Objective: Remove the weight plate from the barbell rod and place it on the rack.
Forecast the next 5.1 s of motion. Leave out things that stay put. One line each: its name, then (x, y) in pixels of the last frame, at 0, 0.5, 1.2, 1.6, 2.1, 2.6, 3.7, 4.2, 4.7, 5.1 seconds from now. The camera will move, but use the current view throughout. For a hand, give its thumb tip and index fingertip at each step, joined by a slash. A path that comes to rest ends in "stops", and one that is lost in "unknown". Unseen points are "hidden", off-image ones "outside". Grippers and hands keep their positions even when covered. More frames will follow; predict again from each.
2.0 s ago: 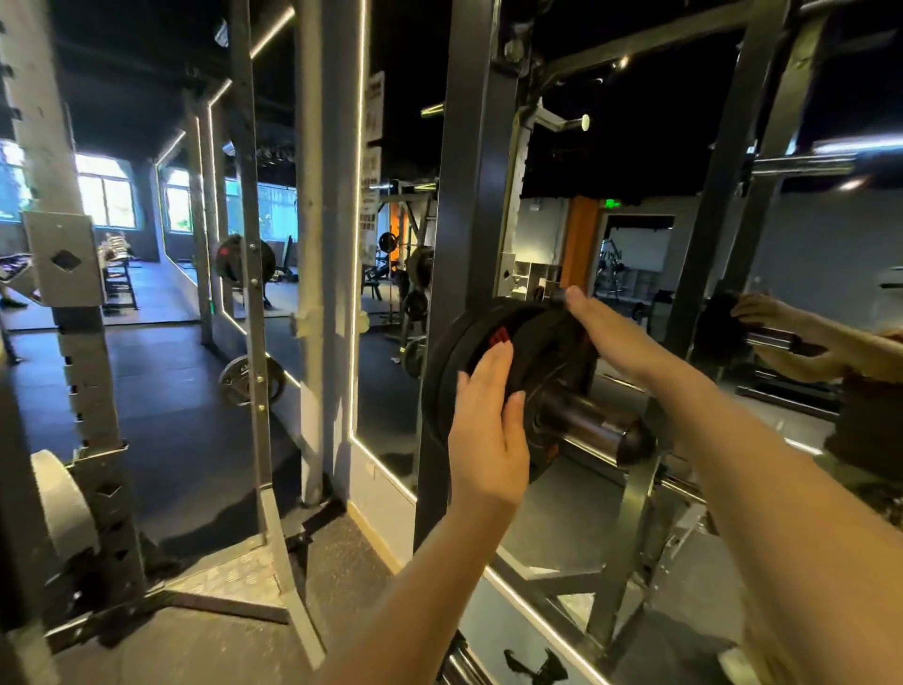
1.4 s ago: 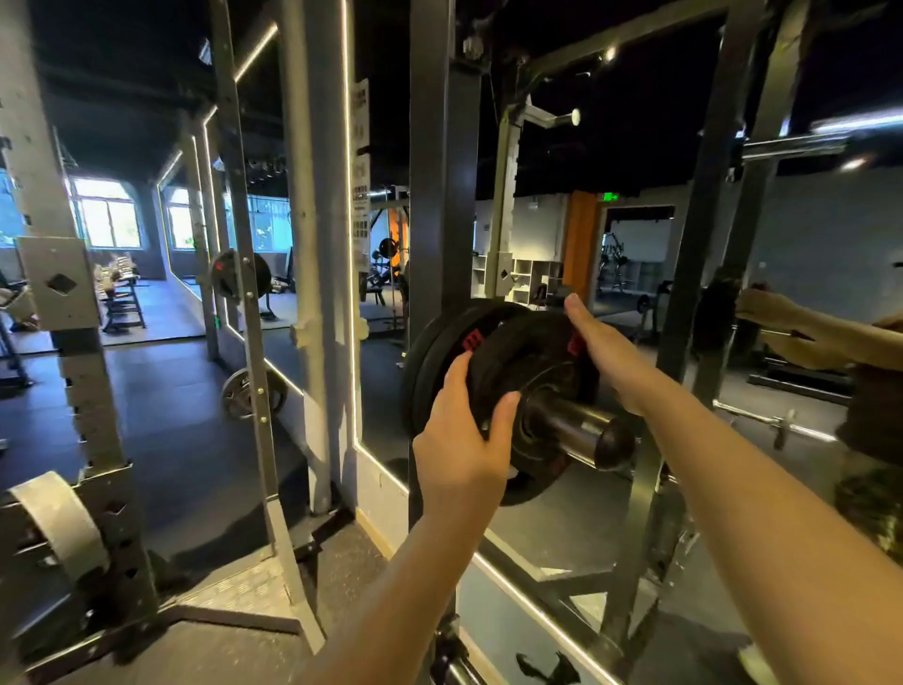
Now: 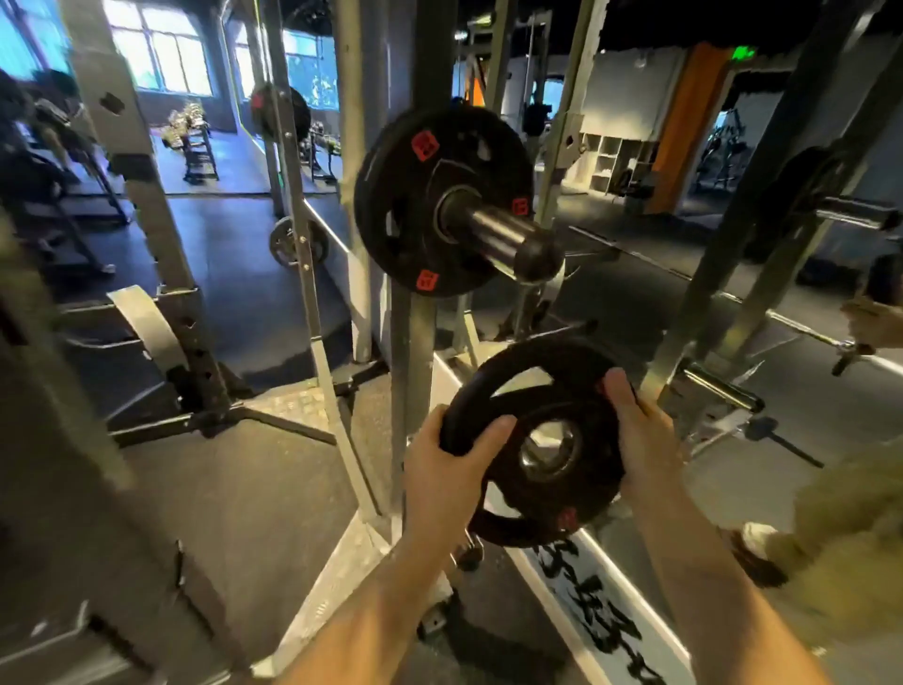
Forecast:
small black weight plate with red labels: (543, 443) outside hidden hidden hidden hidden hidden hidden hidden hidden
left hand: (512, 427)/(491, 414) outside unknown
right hand: (606, 369)/(593, 395) (78, 613)/(167, 621) unknown

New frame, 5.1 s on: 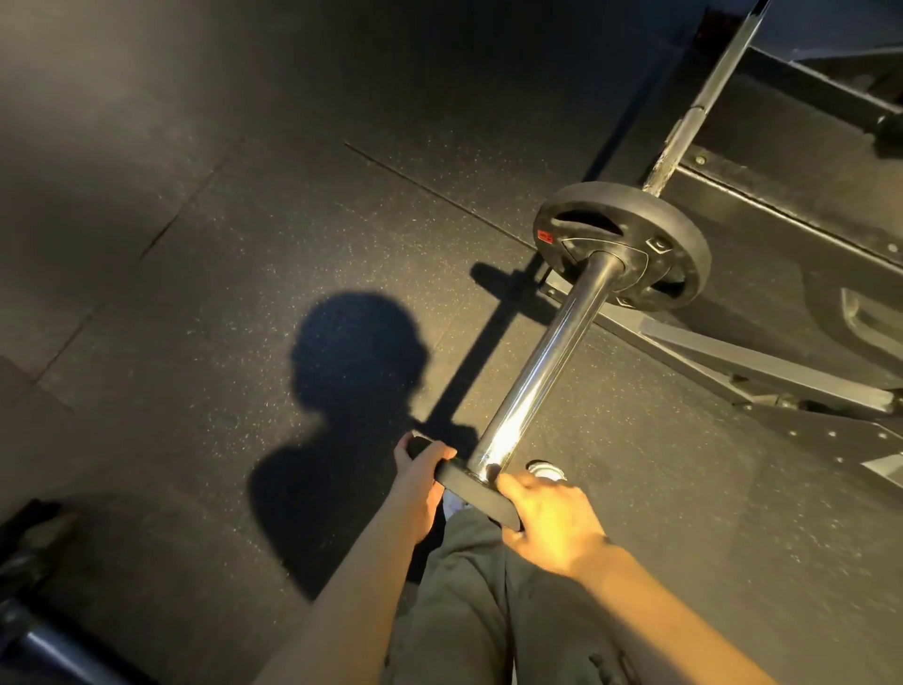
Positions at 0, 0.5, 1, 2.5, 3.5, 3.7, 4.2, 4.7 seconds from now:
small black weight plate with red labels: (473, 489) (483, 477) (492, 475) (618, 255) (561, 191) (561, 191) hidden hidden
left hand: (455, 454)/(419, 434) (447, 419)/(425, 424) (447, 420)/(425, 408) (553, 205)/(567, 231) (360, 82)/(383, 101) (455, 69)/(465, 80) outside outside
right hand: (499, 522)/(495, 478) (548, 529)/(546, 528) (537, 474)/(529, 475) (705, 289)/(650, 305) (570, 173)/(549, 173) (633, 162)/(611, 153) (749, 10)/outside outside

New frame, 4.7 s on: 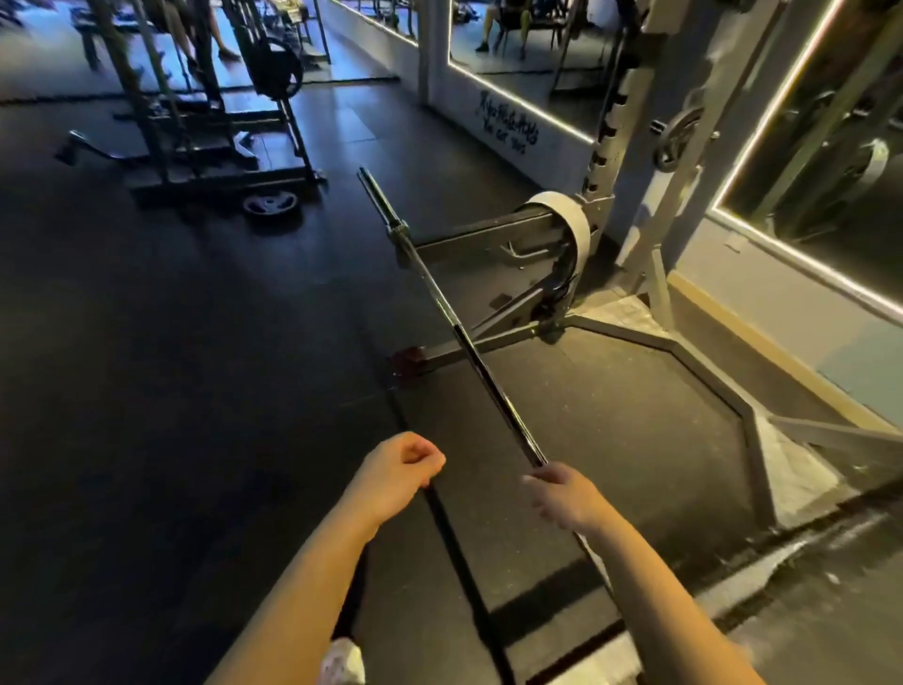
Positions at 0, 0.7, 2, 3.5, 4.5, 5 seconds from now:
left hand: (439, 455)/(443, 454) (323, 194)/(337, 200) (348, 43)/(351, 43) (576, 70)/(576, 74) (684, 97)/(699, 92) (694, 118)/(709, 115)
right hand: (517, 474)/(521, 481) (371, 217)/(383, 217) (372, 58)/(372, 57) (576, 86)/(583, 93) (673, 126)/(680, 129) (672, 133)/(682, 135)

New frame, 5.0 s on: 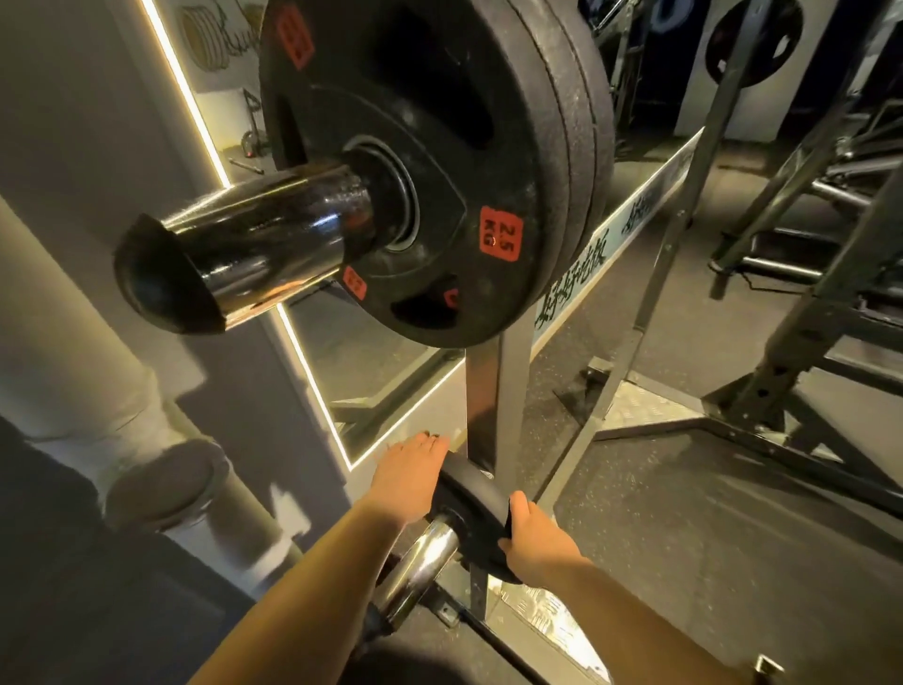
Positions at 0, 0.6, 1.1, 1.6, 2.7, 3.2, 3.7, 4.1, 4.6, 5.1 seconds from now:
black weight plate: (466, 517) (465, 520) (462, 506) (467, 516) (459, 516) (465, 514) (457, 513) (457, 519) (443, 513) (457, 517)
left hand: (433, 485)/(444, 447) (436, 486)/(450, 450) (427, 480)/(436, 447) (467, 492)/(472, 455) (445, 459)/(431, 458) (468, 464)/(451, 468) (430, 438)/(433, 453) (460, 474)/(441, 469) (415, 445)/(417, 459) (448, 477)/(437, 455)
right hand: (497, 540)/(500, 511) (505, 549)/(507, 519) (490, 524)/(501, 498) (498, 561)/(511, 541) (461, 511)/(485, 483) (487, 546)/(502, 529) (446, 506)/(473, 478) (476, 527)/(488, 504) (456, 503)/(458, 475) (472, 545)/(489, 531)

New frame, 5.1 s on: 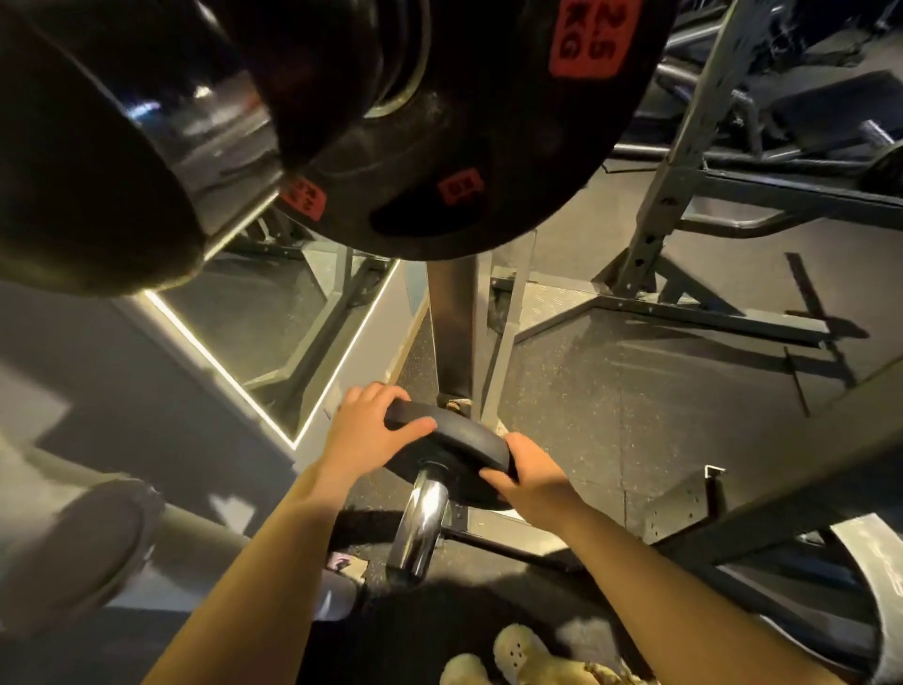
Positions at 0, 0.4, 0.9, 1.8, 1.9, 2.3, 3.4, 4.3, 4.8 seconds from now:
black weight plate: (444, 452) (440, 455) (441, 458) (434, 468) (441, 473) (435, 480) (431, 481) (429, 489) (436, 485)
left hand: (434, 417)/(409, 399) (406, 429)/(393, 415) (417, 429)/(400, 412) (400, 446)/(386, 431) (426, 452)/(401, 427) (411, 447)/(399, 431) (396, 454)/(382, 436) (376, 428)/(382, 437) (420, 418)/(412, 457)
right hand: (476, 472)/(485, 453) (481, 466)/(498, 449) (485, 478)/(504, 459) (471, 498)/(496, 480) (487, 499)/(503, 478) (485, 499)/(502, 479) (478, 502)/(494, 474) (474, 507)/(491, 481) (477, 503)/(491, 473)

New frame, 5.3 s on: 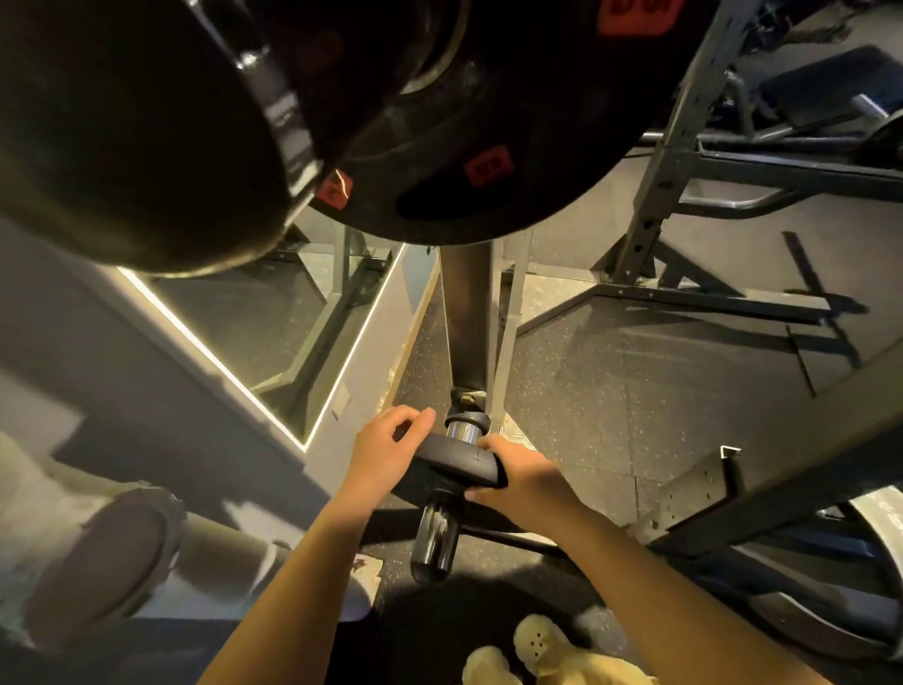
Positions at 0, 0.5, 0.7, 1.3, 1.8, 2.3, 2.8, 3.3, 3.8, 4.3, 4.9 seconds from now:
black weight plate: (450, 473) (442, 470) (441, 475) (450, 471) (451, 483) (451, 482) (449, 480) (452, 496) (451, 506) (445, 507) (448, 517)
left hand: (427, 412)/(430, 432) (417, 457)/(406, 442) (415, 465)/(404, 448) (445, 483)/(433, 445) (424, 486)/(435, 460) (422, 490)/(430, 463) (423, 492)/(430, 465) (506, 512)/(480, 481) (430, 439)/(422, 466) (406, 410)/(416, 423) (445, 449)/(432, 443)
right hand: (468, 491)/(475, 450) (484, 487)/(474, 455) (480, 489)/(473, 456) (483, 489)/(476, 459) (490, 512)/(473, 481) (483, 507)/(468, 476) (479, 506)/(465, 472) (503, 549)/(492, 495) (478, 511)/(485, 482) (483, 526)/(482, 479) (501, 546)/(507, 514)

